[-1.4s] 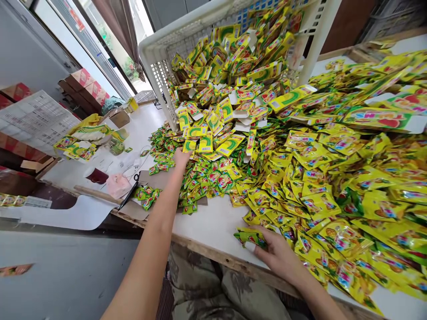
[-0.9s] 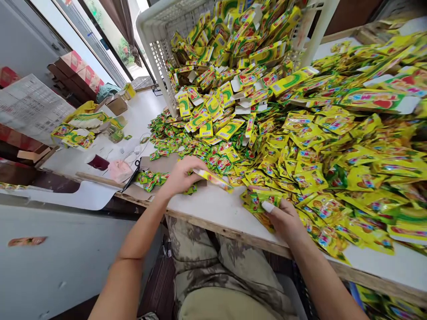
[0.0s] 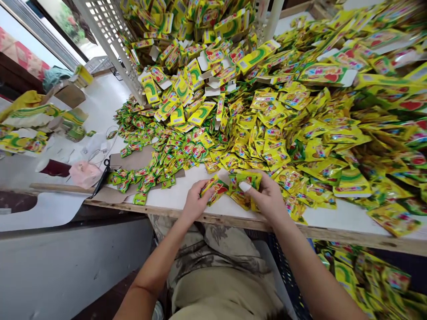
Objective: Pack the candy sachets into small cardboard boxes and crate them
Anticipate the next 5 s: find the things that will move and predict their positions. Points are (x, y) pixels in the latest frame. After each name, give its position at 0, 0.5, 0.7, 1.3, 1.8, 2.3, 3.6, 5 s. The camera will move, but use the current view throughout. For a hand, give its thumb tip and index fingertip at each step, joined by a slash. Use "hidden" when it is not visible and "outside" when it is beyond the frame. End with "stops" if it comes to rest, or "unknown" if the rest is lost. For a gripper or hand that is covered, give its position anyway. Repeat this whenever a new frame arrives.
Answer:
small yellow-green cardboard candy box: (215, 188) (217, 196) (217, 199) (218, 197) (217, 196) (215, 202) stops
bunch of yellow and green candy sachets: (244, 182) (234, 188) (234, 190) (231, 182) (218, 175) (215, 181) (217, 183) (217, 188)
left hand: (214, 188)/(214, 183) (216, 193)/(217, 190) (216, 194)/(217, 191) (218, 194)/(218, 190) (223, 196)/(218, 185) (222, 202)/(218, 187) (224, 202)/(221, 193) (225, 203)/(221, 194)
right hand: (240, 183)/(241, 176) (242, 192)/(235, 187) (235, 193)/(229, 185) (232, 184)/(225, 177) (228, 176)/(209, 170) (227, 180)/(212, 177) (227, 184)/(217, 179) (225, 186)/(215, 186)

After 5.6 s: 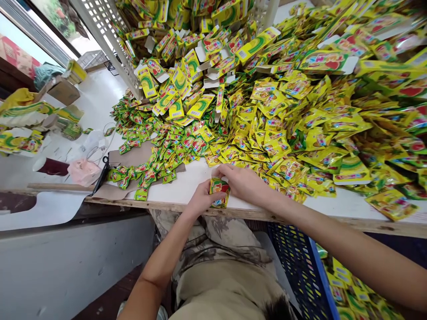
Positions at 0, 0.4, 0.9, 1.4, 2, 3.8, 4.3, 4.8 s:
left hand: (228, 194)/(221, 188) (229, 195)/(222, 186) (230, 197)/(225, 184) (217, 180)/(221, 178) (217, 185)/(217, 182) (205, 175)/(205, 174) (199, 151)/(195, 141) (199, 152)/(198, 155)
right hand: (229, 182)/(216, 176) (229, 178)/(216, 182) (230, 173)/(229, 164) (220, 182)/(216, 176) (227, 186)/(222, 185) (308, 228)/(292, 221) (214, 160)/(209, 158) (219, 164)/(220, 160)

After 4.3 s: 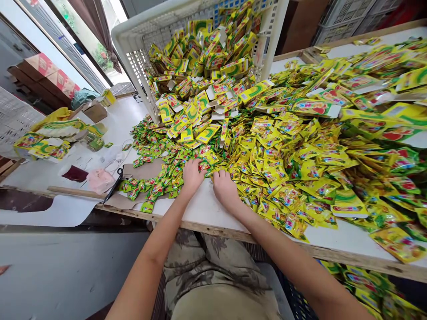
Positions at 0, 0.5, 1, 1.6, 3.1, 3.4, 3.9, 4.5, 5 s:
small yellow-green cardboard candy box: (208, 133) (208, 133) (208, 133) (208, 133) (207, 129) (223, 188) (222, 200) (226, 208) (226, 210)
bunch of yellow and green candy sachets: hidden (216, 180) (213, 186) (216, 185) (234, 194) (250, 185) (239, 194) (231, 190) (229, 197)
left hand: (206, 171)/(203, 162) (206, 172)/(205, 175) (207, 179)/(207, 190) (221, 189)/(217, 187) (203, 137)/(206, 131) (215, 197)/(215, 184) (228, 209)/(226, 191) (227, 203)/(228, 200) (228, 206)/(229, 202)
right hand: (219, 180)/(215, 179) (223, 184)/(224, 181) (222, 186)/(219, 182) (221, 184)/(227, 182) (231, 193)/(234, 194) (246, 183)/(244, 182) (234, 195)/(235, 193) (230, 194)/(233, 191) (233, 192)/(229, 195)

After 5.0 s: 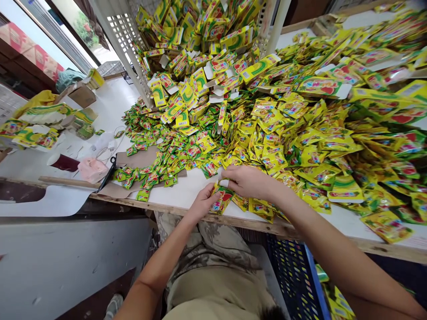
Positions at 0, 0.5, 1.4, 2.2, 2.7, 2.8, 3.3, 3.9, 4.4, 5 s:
right hand: (229, 180)/(225, 183) (226, 181)/(220, 178) (227, 181)/(218, 181) (233, 185)/(225, 190) (229, 184)/(223, 189) (230, 184)/(222, 188) (231, 185)/(222, 188) (231, 185)/(223, 185) (230, 189)/(221, 193) (229, 192)/(224, 196)

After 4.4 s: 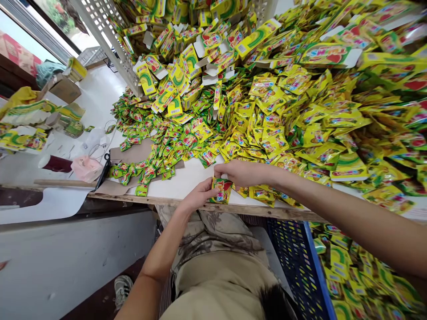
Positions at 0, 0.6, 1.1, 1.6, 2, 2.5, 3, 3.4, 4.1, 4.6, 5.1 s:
small yellow-green cardboard candy box: (221, 190) (221, 191) (221, 187) (222, 187) (221, 187) (217, 188) (217, 191) (218, 190) (220, 190) (232, 187) hidden
left hand: (222, 190)/(226, 183) (224, 190)/(227, 182) (231, 194)/(224, 184) (231, 192)/(224, 183) (228, 187)/(224, 178) (213, 181)/(220, 173) (215, 186)/(214, 180) (217, 182)/(215, 178) (215, 182)/(217, 179) (220, 182)/(218, 175) (197, 144)/(196, 142)
right hand: (229, 178)/(220, 182) (228, 181)/(223, 185) (231, 180)/(221, 181) (232, 181)/(218, 179) (227, 170)/(222, 170) (217, 176)/(213, 173) (225, 186)/(218, 184) (221, 183)/(219, 180) (226, 185)/(221, 179) (245, 178)/(237, 176) (272, 210)/(261, 205)

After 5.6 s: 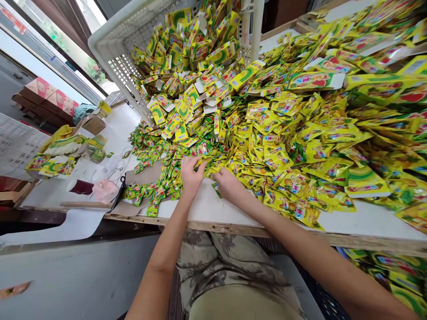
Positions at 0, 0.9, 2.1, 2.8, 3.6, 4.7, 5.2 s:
small yellow-green cardboard candy box: (188, 142) (188, 142) (188, 142) (188, 142) (188, 142) (201, 171) (219, 207)
bunch of yellow and green candy sachets: (208, 165) (218, 181) (221, 190) (224, 194) (227, 195) (240, 188) (237, 200)
left hand: (206, 162)/(204, 158) (217, 188)/(209, 182) (221, 196)/(213, 194) (221, 201)/(215, 191) (227, 200)/(219, 192) (196, 162)/(202, 160) (222, 201)/(214, 188)
right hand: (223, 184)/(215, 181) (231, 187)/(232, 178) (232, 186)/(233, 190) (240, 185)/(243, 190) (232, 190)/(236, 195) (240, 189)/(236, 181) (235, 198)/(232, 191)

